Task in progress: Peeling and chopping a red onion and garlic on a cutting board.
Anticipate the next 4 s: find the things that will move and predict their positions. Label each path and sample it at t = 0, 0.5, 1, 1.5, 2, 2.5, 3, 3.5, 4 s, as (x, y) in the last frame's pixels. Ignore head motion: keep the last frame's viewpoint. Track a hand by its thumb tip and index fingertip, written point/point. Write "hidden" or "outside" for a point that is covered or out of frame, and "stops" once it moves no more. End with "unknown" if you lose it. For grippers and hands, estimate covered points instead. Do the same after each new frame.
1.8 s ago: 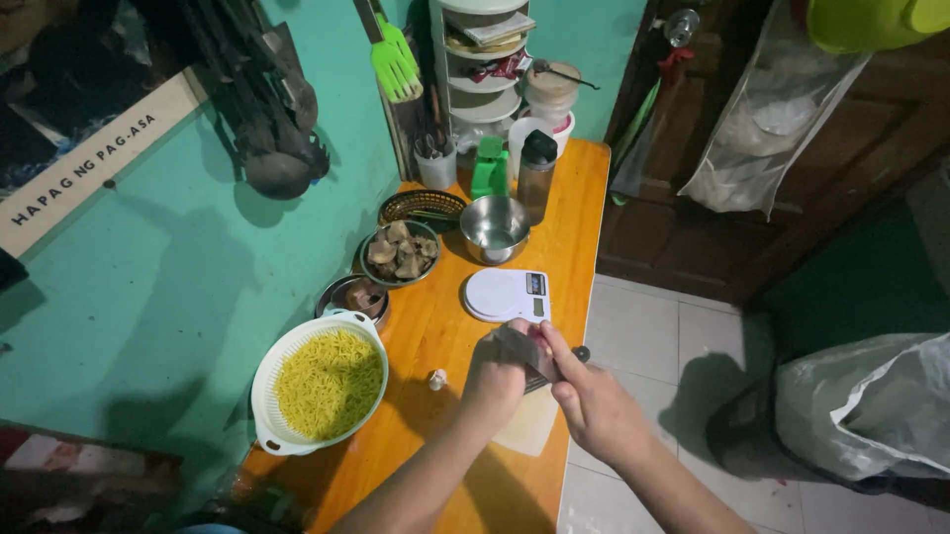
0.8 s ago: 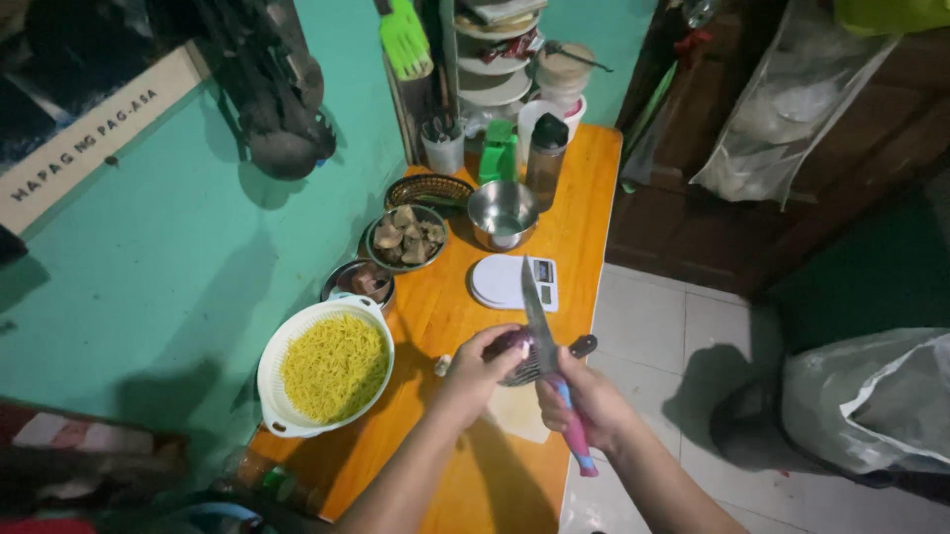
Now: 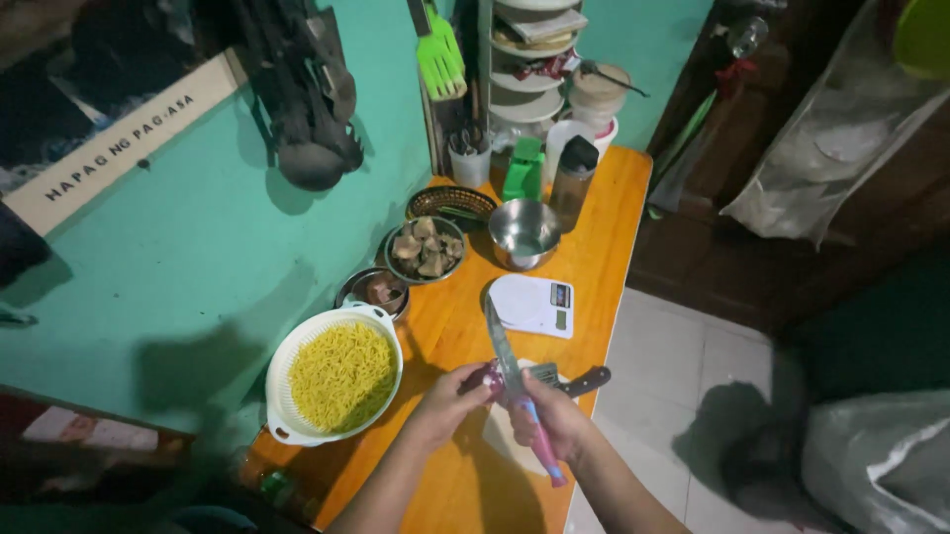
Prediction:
red onion: (485, 380) (472, 363) (472, 344) (476, 333) (480, 340) (486, 338) (463, 337) (471, 335) (492, 330)
knife with pink and blue handle: (518, 389) (527, 367) (517, 349) (487, 346) (504, 342) (517, 349) (510, 355) (532, 371) (520, 343)
left hand: (487, 392)/(495, 371) (467, 373)/(473, 346) (475, 359)/(473, 337) (487, 358)/(484, 337) (498, 355)/(491, 335) (483, 348)/(488, 325) (461, 344)/(469, 323) (473, 342)/(475, 319) (498, 340)/(497, 319)
right hand: (530, 371)/(515, 397) (525, 348)/(511, 348) (521, 355)/(524, 333) (501, 365)/(503, 321) (519, 364)/(507, 331) (529, 335)/(519, 368) (503, 342)/(486, 353) (532, 355)/(531, 332) (527, 341)/(517, 368)

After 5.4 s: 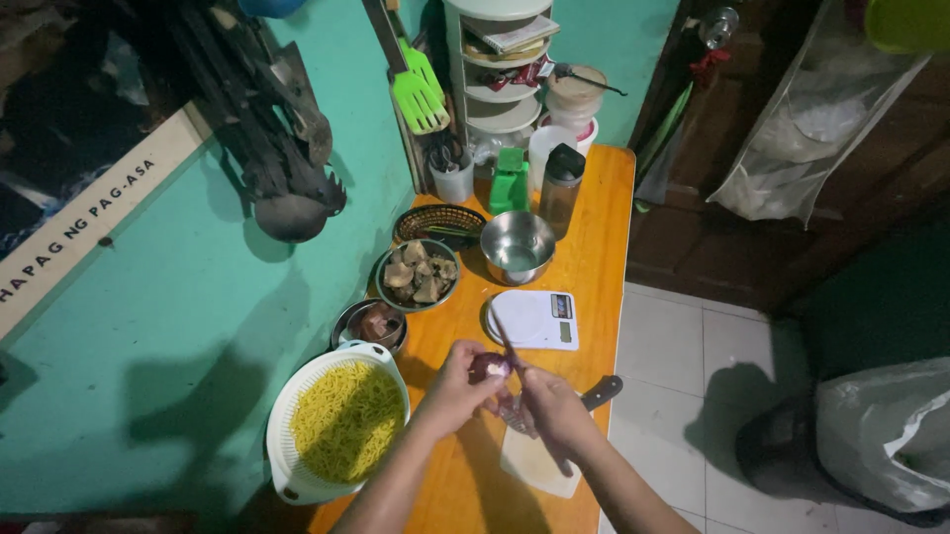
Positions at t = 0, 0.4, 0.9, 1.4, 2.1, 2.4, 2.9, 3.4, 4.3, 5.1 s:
knife with pink and blue handle: (521, 377) (532, 371) (499, 369) (535, 376) (515, 368) (493, 371) (508, 371) (502, 365) (517, 368) (488, 370)
left hand: (498, 380)/(483, 351) (490, 373)/(491, 347) (499, 370)/(500, 341) (481, 372)/(489, 345) (482, 367)/(488, 351) (487, 366)/(495, 364) (483, 365)/(493, 347) (484, 363)/(490, 358) (484, 369)/(489, 350) (491, 370)/(487, 359)
right hand: (532, 369)/(515, 396) (538, 364)/(520, 378) (514, 387)/(507, 348) (548, 358)/(537, 386) (517, 373)/(503, 349) (499, 384)/(501, 345) (520, 369)/(496, 364) (511, 383)/(503, 353) (525, 363)/(507, 346) (501, 391)/(499, 348)

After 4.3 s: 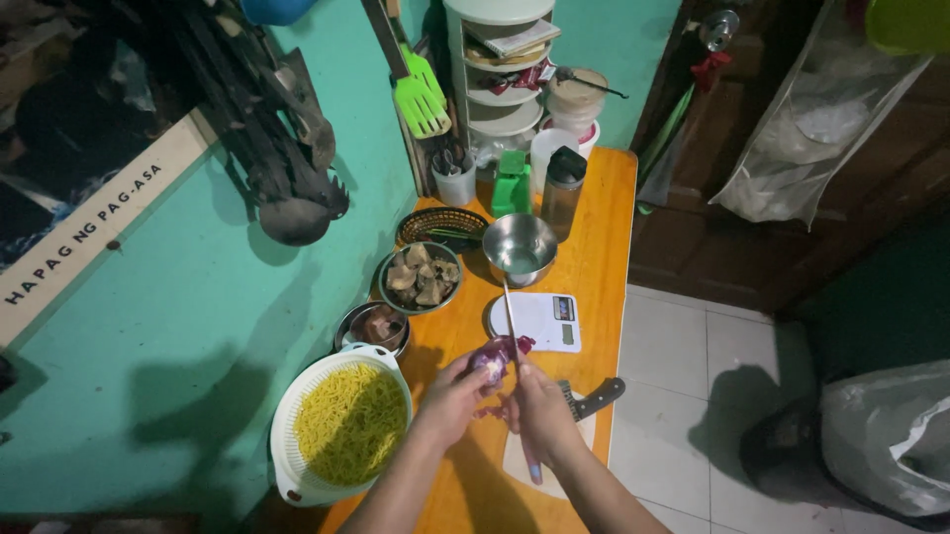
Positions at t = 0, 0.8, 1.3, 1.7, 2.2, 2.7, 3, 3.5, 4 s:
red onion: (490, 365) (481, 370) (479, 371) (484, 371) (473, 367) (475, 368) (474, 367) (482, 366) (471, 378)
knife with pink and blue handle: (518, 371) (489, 372) (498, 372) (518, 370) (506, 374) (510, 369) (514, 359) (480, 368) (514, 363)
left hand: (485, 372)/(490, 352) (492, 372)/(488, 361) (483, 372)/(489, 361) (489, 377)/(496, 350) (482, 372)/(483, 346) (471, 374)/(480, 346) (458, 354)/(487, 357) (468, 361)/(492, 367) (459, 362)/(482, 375)
right hand: (526, 365)/(508, 348) (502, 394)/(500, 350) (509, 382)/(512, 341) (528, 355)/(508, 383) (514, 384)/(512, 343) (506, 374)/(502, 342) (525, 353)/(511, 380) (498, 392)/(493, 348) (522, 360)/(508, 346)

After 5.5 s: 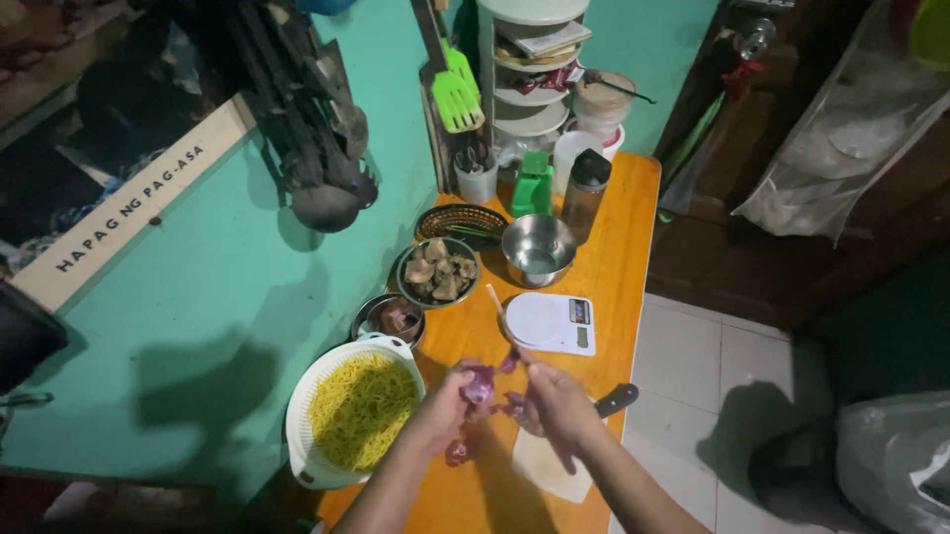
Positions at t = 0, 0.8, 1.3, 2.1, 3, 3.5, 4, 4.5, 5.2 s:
red onion: (477, 386) (481, 366) (481, 376) (484, 369) (480, 373) (493, 382) (496, 385) (493, 382) (502, 386)
knife with pink and blue handle: (522, 366) (482, 376) (519, 373) (481, 382) (505, 375) (489, 392) (489, 386) (493, 383) (519, 384)
left hand: (469, 374)/(485, 364) (472, 376)/(491, 383) (465, 361)/(491, 374) (471, 364)/(491, 359) (458, 350)/(492, 364) (486, 361)/(496, 382) (487, 363)/(499, 387) (492, 387)/(502, 370) (478, 366)/(505, 380)
right hand: (534, 369)/(522, 395) (499, 400)/(493, 354) (518, 369)/(502, 351) (500, 399)/(507, 353) (520, 393)/(519, 353) (520, 417)/(510, 366) (516, 413)/(505, 370) (514, 409)/(502, 365) (528, 381)/(503, 378)

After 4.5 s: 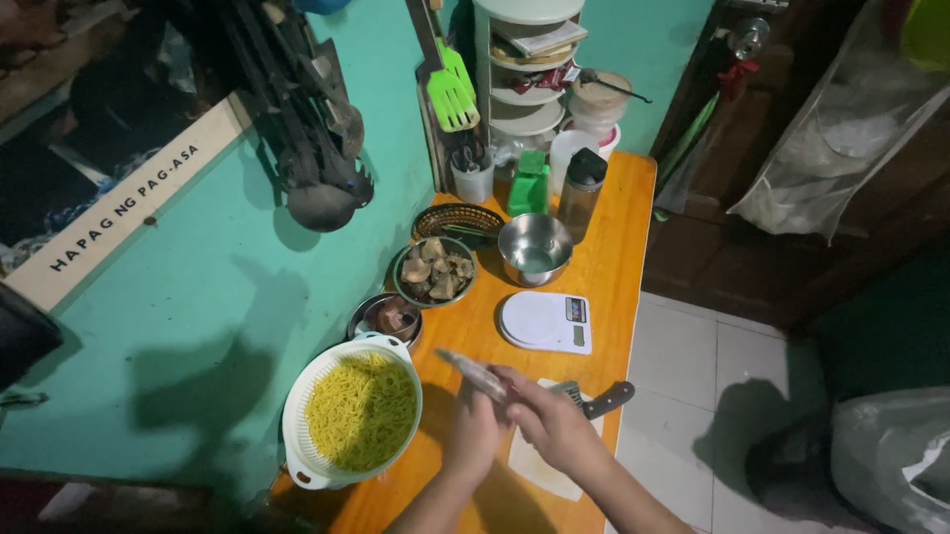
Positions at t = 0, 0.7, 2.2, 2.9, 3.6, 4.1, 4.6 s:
red onion: (488, 383) (497, 387) (471, 387) (474, 378) (471, 381) (468, 384) (461, 374)
knife with pink and blue handle: (488, 383) (515, 384) (478, 376) (475, 382) (503, 390) (530, 401) (498, 379)
left hand: (487, 387)/(497, 371) (474, 366)/(501, 380) (485, 390)/(476, 371) (479, 390)/(476, 364) (472, 392)/(471, 365) (465, 390)/(480, 366) (465, 380)/(470, 365)
right hand: (510, 408)/(498, 365) (523, 381)/(498, 378) (497, 402)/(488, 363) (496, 407)/(491, 363) (510, 382)/(490, 387) (523, 364)/(517, 385) (506, 392)/(508, 352)

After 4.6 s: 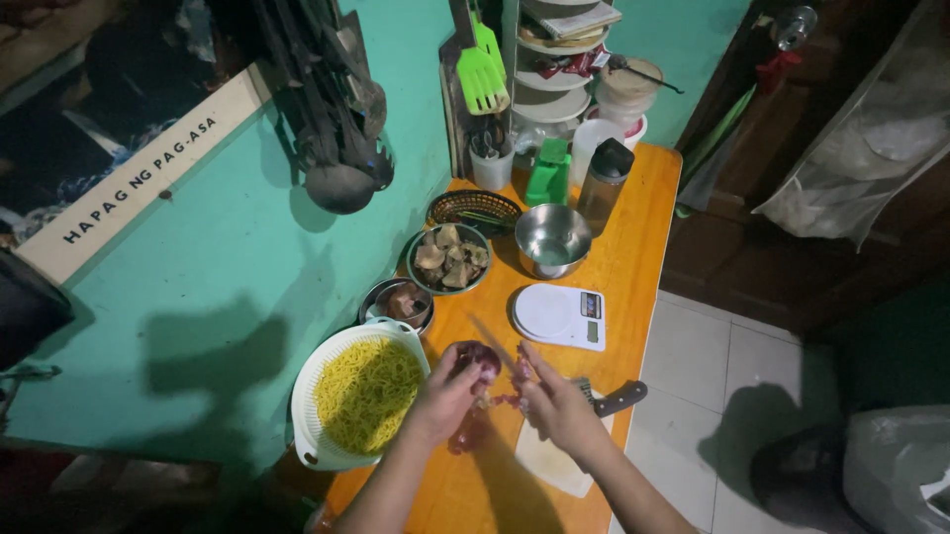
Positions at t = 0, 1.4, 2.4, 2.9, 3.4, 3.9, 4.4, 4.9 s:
red onion: (477, 362) (484, 372) (484, 372) (489, 374) (488, 375) (488, 382) (486, 388) (466, 372)
knife with pink and blue handle: (514, 369) (518, 362) (491, 372) (514, 374) (486, 378) (503, 371) (532, 371) (494, 371)
left hand: (480, 368)/(485, 353) (485, 384)/(494, 358) (492, 387)/(493, 367) (489, 391)/(491, 364) (490, 393)/(496, 380) (503, 399)/(494, 368) (475, 402)/(492, 361) (471, 386)/(471, 353)
right hand: (521, 383)/(525, 343) (525, 374)/(527, 339) (516, 399)/(513, 353) (525, 374)/(504, 354) (516, 403)/(508, 357) (515, 388)/(502, 366) (539, 360)/(528, 384) (505, 387)/(508, 347)

